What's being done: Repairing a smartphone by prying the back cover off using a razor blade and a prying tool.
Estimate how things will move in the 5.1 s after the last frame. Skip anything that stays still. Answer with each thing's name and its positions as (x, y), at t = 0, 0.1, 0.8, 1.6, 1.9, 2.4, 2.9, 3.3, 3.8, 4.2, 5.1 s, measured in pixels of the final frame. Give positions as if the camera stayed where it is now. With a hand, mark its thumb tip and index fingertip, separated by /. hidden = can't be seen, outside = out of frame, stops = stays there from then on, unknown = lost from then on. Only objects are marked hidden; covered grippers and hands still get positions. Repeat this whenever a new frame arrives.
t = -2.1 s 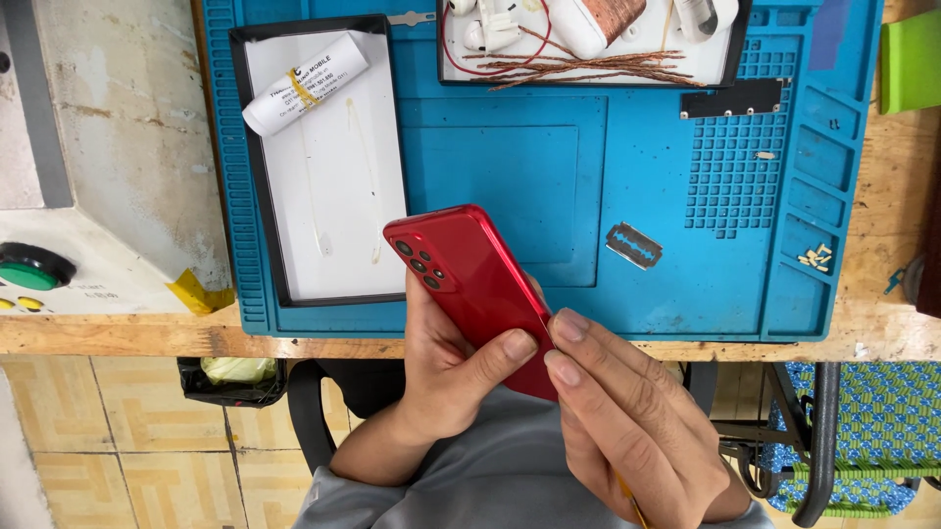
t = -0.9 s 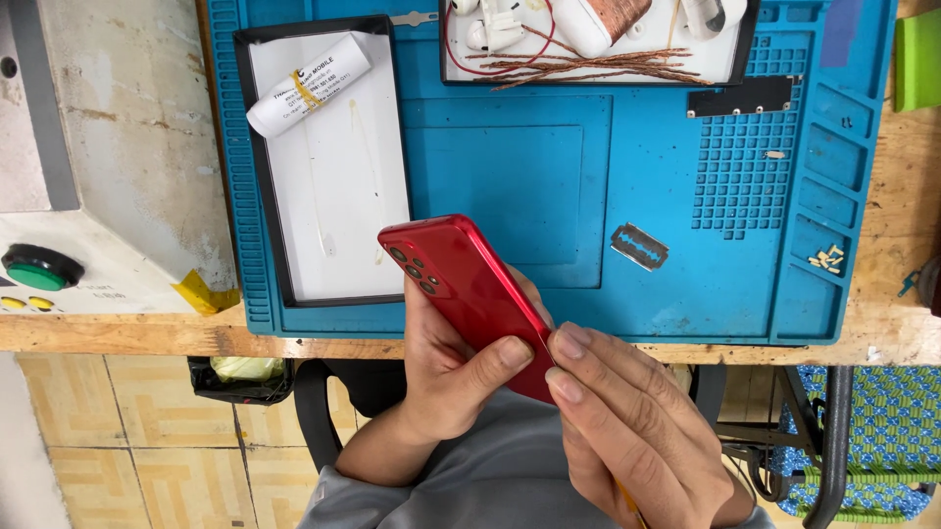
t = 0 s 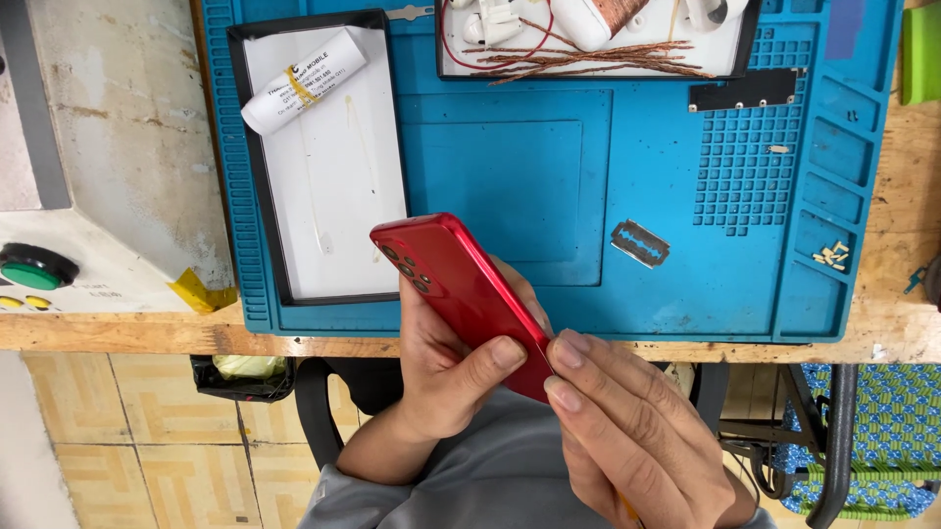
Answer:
red smartphone: (469, 301) (469, 301) (478, 294) (495, 292) (499, 287) (543, 341) (579, 326) (570, 298) (554, 268) (541, 257) (516, 258)
scalpel with yellow handle: (626, 503) (625, 502) (627, 490) (652, 434) (681, 411) (718, 398) (751, 356) (723, 311) (743, 278) (678, 267) (570, 250)
left hand: (514, 345)/(471, 246) (514, 345)/(473, 247) (520, 335)/(467, 233) (518, 326)/(474, 226) (491, 298)/(461, 224) (513, 368)/(478, 319) (524, 326)/(480, 266) (528, 339)/(503, 244) (521, 318)/(490, 216) (514, 301)/(486, 238) (490, 279)/(484, 252)
right hand: (553, 429)/(553, 385) (553, 429)/(554, 386) (561, 413)/(562, 372) (617, 391)/(607, 361) (640, 374)/(630, 306) (644, 356)/(654, 333) (677, 330)/(672, 292) (659, 289)/(659, 249) (754, 255)/(701, 254) (589, 269)/(552, 227) (530, 276)/(527, 227)

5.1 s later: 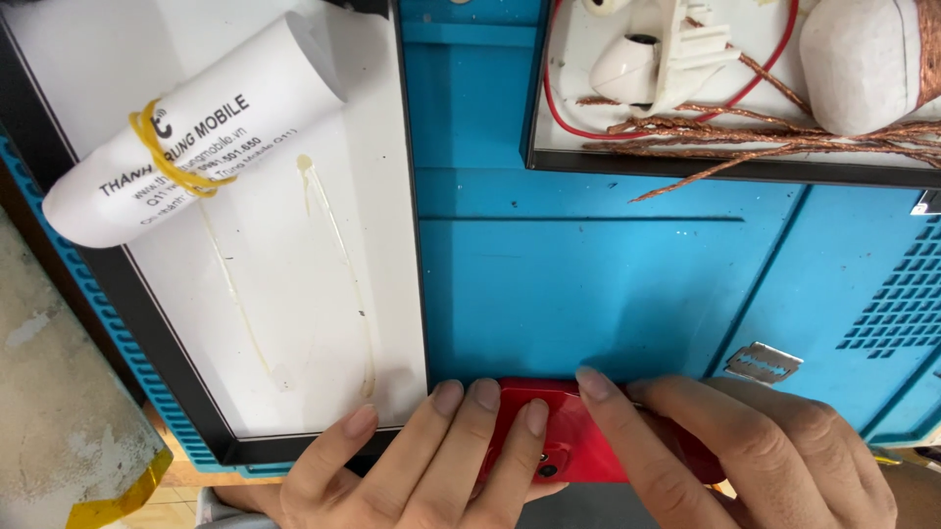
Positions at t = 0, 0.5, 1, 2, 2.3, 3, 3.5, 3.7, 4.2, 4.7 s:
red smartphone: (585, 433) (572, 434) (574, 442) (602, 455) (617, 450) (615, 451) (618, 450) (620, 451) (632, 468) (622, 483)
scalpel with yellow handle: (662, 419) (639, 415) (633, 418) (698, 432) (728, 429) hidden hidden hidden hidden hidden
left hand: (547, 463)/(534, 411) (528, 445)/(530, 411) (524, 437)/(530, 412) (569, 504)/(533, 417) (568, 498)/(538, 411) (578, 498)/(566, 419) (577, 495)/(540, 417) (578, 500)/(556, 417) (602, 487)/(605, 422) (584, 526)/(530, 442)
right hand: (593, 430)/(594, 363) (587, 412)/(576, 371) (593, 403)/(572, 372) (638, 420)/(621, 377) (670, 391)/(646, 366) (647, 364)/(641, 351) (639, 375)/(639, 351) (647, 375)/(635, 353) (660, 390)/(635, 361) (640, 480)/(641, 423)

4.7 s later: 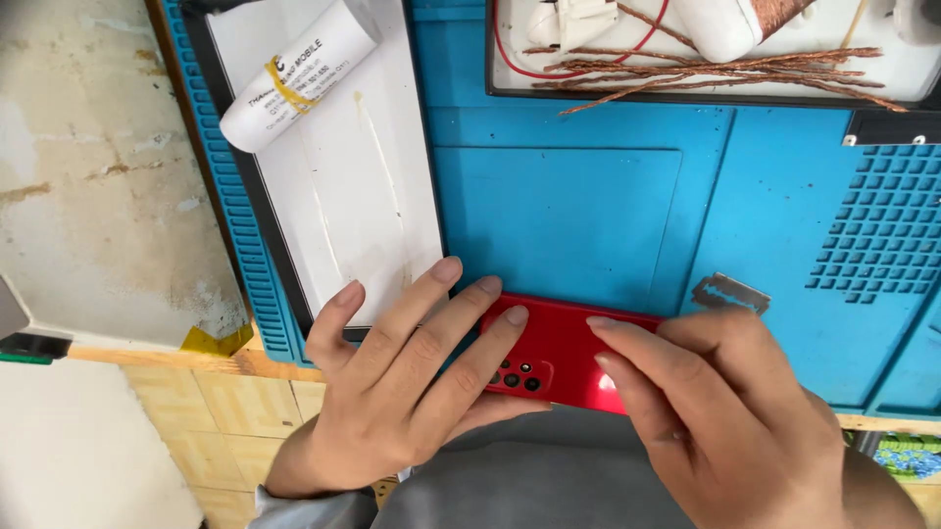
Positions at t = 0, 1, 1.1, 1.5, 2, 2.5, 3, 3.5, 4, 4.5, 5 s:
red smartphone: (588, 357) (526, 355) (524, 350) (521, 347) (520, 346) (518, 345) (517, 346) (514, 348) (522, 348) (537, 349) (547, 352)
left hand: (556, 395)/(514, 316) (499, 378)/(493, 311) (500, 372)/(494, 306) (501, 369)/(494, 302) (506, 373)/(493, 303) (502, 371)/(493, 303) (501, 373)/(493, 306) (499, 370)/(490, 307) (507, 370)/(489, 307) (508, 375)/(492, 314) (509, 379)/(494, 320)
right hand: (609, 366)/(611, 317) (567, 299)/(539, 279) (569, 298)/(540, 280) (577, 302)/(542, 287) (571, 305)/(540, 288) (569, 307)/(538, 289) (566, 301)/(537, 289) (567, 303)/(534, 290) (576, 309)/(543, 294) (588, 310)/(552, 294) (592, 312)/(555, 297)

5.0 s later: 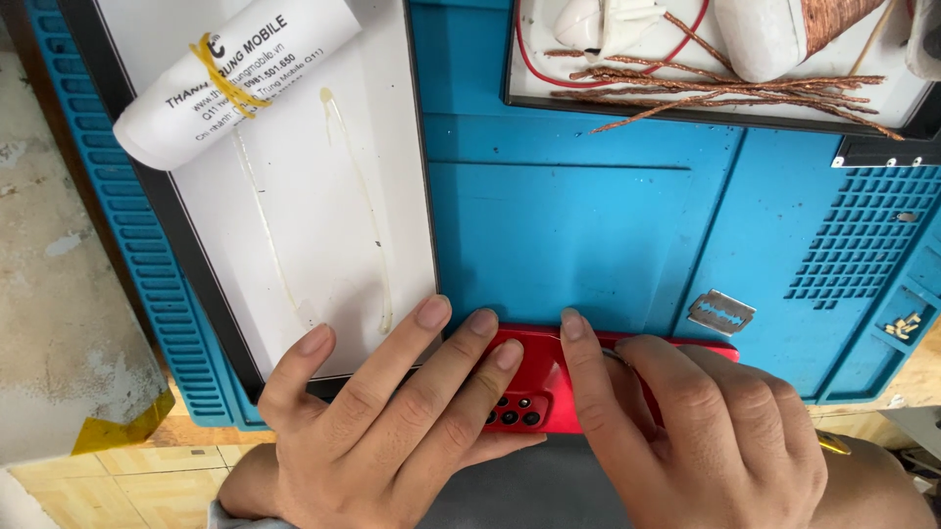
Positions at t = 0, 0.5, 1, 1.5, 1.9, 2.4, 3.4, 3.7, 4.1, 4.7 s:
red smartphone: (573, 385) (579, 382) (587, 381) (597, 378) (613, 375) (626, 369) (631, 371) (640, 372) (627, 380) (677, 511)
scalpel with yellow handle: (616, 357) (623, 356) (633, 354) (644, 354) (746, 357) (726, 338) (716, 341) (725, 340) (731, 348) hidden
left hand: (533, 421)/(506, 351) (540, 420)/(508, 351) (549, 424)/(507, 351) (550, 426)/(508, 348) (559, 419)/(517, 346) (572, 413)/(540, 339) (583, 407)/(573, 344) (611, 411)/(593, 342) (570, 412)/(538, 363) outside
right hand: (607, 330)/(566, 317) (631, 328)/(574, 316) (645, 330)/(587, 315) (646, 329)/(600, 315) (703, 332)/(675, 303) (671, 329)/(673, 291) (663, 319)/(656, 298) (664, 321)/(667, 296) (694, 348)/(667, 305) (730, 471)/(720, 441)

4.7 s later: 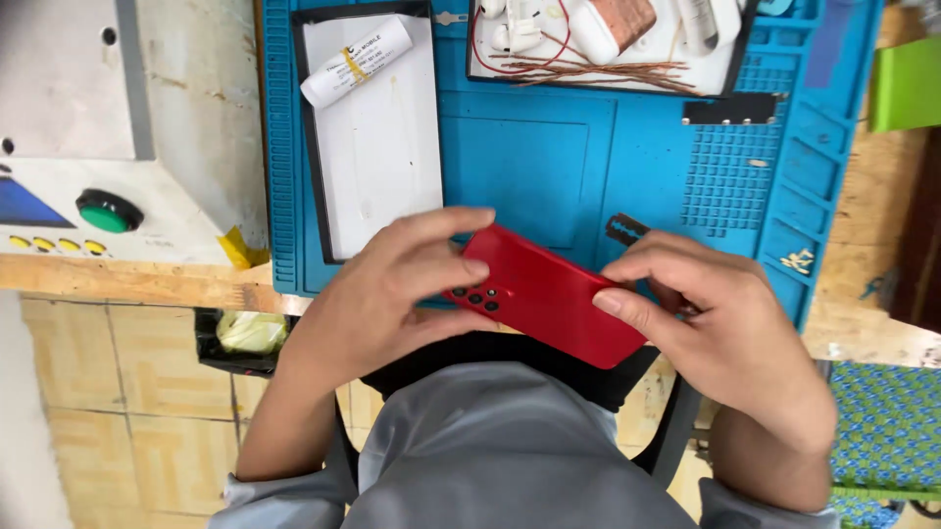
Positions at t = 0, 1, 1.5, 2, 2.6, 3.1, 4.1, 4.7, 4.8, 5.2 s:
red smartphone: (556, 298) outside outside outside (459, 498) (461, 486) (494, 459) (490, 466) (491, 466) (480, 468)
left hand: (485, 325)/(473, 264) outside/(394, 402) outside/(387, 435) outside/(383, 415) outside/(396, 416) outside/(392, 407) outside/(443, 445) (495, 491)/(458, 408) (495, 491)/(459, 409) (486, 485)/(451, 404)
right hand: (605, 298)/(603, 285) outside/(496, 503) outside outside/(517, 526) (537, 460)/(531, 457) (528, 460)/(521, 426) (513, 422)/(488, 400) (554, 452)/(477, 411) (554, 453)/(477, 410) (537, 473)/(465, 418)

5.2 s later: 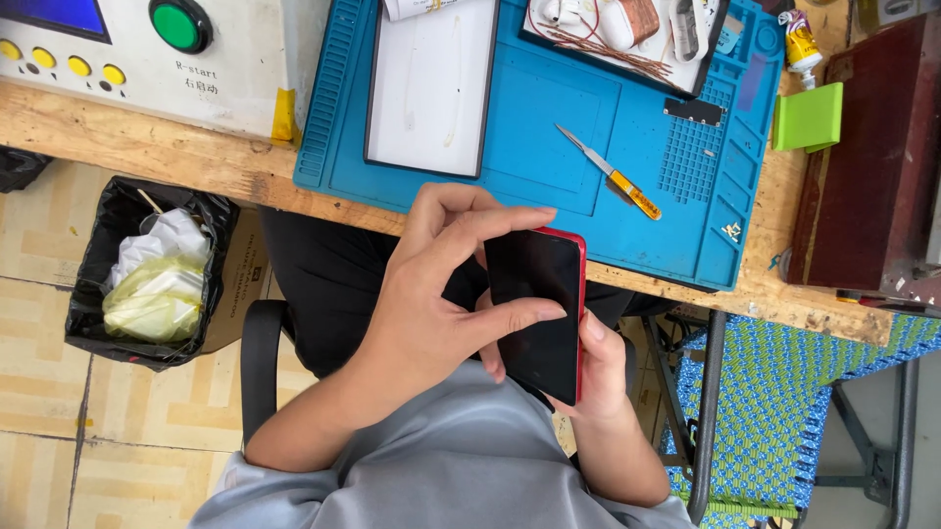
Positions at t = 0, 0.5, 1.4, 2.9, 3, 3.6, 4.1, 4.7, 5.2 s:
red smartphone: (538, 309) (544, 264) (542, 262) (545, 257) (547, 260) (558, 283) (559, 279) (529, 256) (371, 243)
left hand: (556, 306)/(546, 215) (498, 250)/(515, 190) (498, 271)/(501, 195) (493, 249)/(509, 185) (493, 253)/(510, 188) (496, 272)/(520, 203) (496, 293)/(505, 214) (464, 265)/(464, 200) (312, 187)/(293, 157)
right hand: (584, 319)/(505, 291) (571, 294)/(601, 219) (572, 294)/(599, 221) (593, 304)/(609, 220) (593, 310)/(613, 225) (586, 353)/(629, 259) (604, 320)/(616, 248) (577, 239)/(558, 253) (408, 200)/(389, 216)

